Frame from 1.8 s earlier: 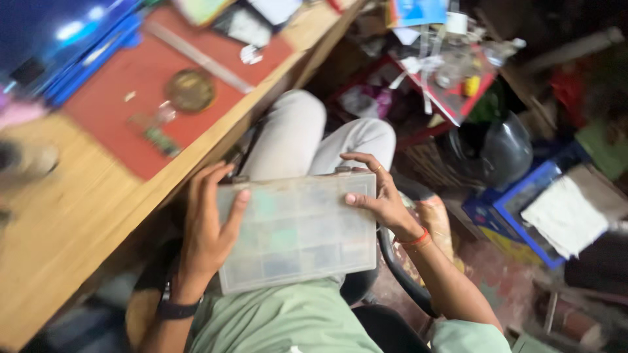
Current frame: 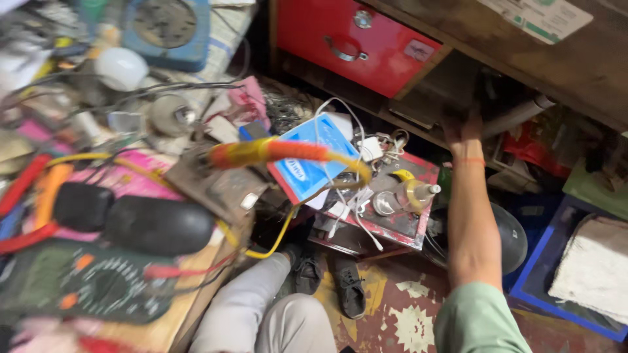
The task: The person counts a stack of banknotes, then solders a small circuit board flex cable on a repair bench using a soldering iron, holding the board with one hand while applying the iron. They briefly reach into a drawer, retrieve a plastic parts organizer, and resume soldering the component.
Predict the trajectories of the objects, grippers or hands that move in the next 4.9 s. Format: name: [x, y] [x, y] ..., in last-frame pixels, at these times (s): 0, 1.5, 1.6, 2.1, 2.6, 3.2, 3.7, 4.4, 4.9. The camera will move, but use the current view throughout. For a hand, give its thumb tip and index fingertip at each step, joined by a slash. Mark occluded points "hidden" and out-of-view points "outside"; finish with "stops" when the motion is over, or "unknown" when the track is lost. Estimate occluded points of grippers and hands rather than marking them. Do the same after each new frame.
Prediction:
left hand: [245, 333]/[240, 334] outside outside outside outside outside outside outside outside
right hand: [478, 75]/[460, 62] outside outside outside outside outside outside outside outside

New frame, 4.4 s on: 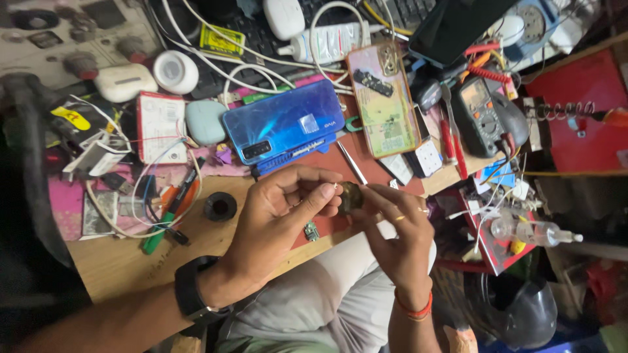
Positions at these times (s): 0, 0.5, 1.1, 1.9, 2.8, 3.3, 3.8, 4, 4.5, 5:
orange and yellow soldering iron: [606, 116] [606, 116] [606, 116] [606, 116] [606, 116] [572, 113] [492, 190] [456, 224] [444, 217] [441, 213]
tiny metal connector: [336, 185] [337, 193] [348, 205] [349, 212] [344, 209] [320, 219] [323, 204] stops
left hand: [326, 192]/[338, 181] [327, 197]/[332, 192] [335, 215]/[344, 201] [338, 224]/[347, 205] [337, 222]/[343, 206] [314, 225]/[319, 212] [316, 210]/[318, 198] [313, 203]/[314, 189] [313, 207]/[313, 190] [312, 210]/[314, 192]
right hand: [363, 213]/[367, 189] [349, 216]/[348, 188] [355, 228]/[373, 205] [347, 231]/[364, 213] [467, 191]/[486, 181] [605, 111]/[598, 118] unknown

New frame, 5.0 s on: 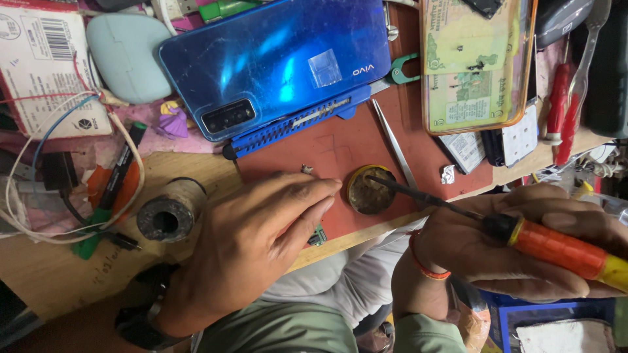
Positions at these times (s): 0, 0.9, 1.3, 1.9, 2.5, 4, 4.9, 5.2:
orange and yellow soldering iron: [520, 234] [511, 265] [498, 263] [492, 263] [492, 266] [490, 267] [495, 268] [495, 268]
right hand: [531, 205]/[585, 279] [585, 328]/[556, 257] [536, 307]/[522, 266] [538, 312]/[517, 261] [547, 309]/[513, 265] [546, 326]/[544, 268] [556, 337]/[515, 260] [556, 340]/[513, 261]

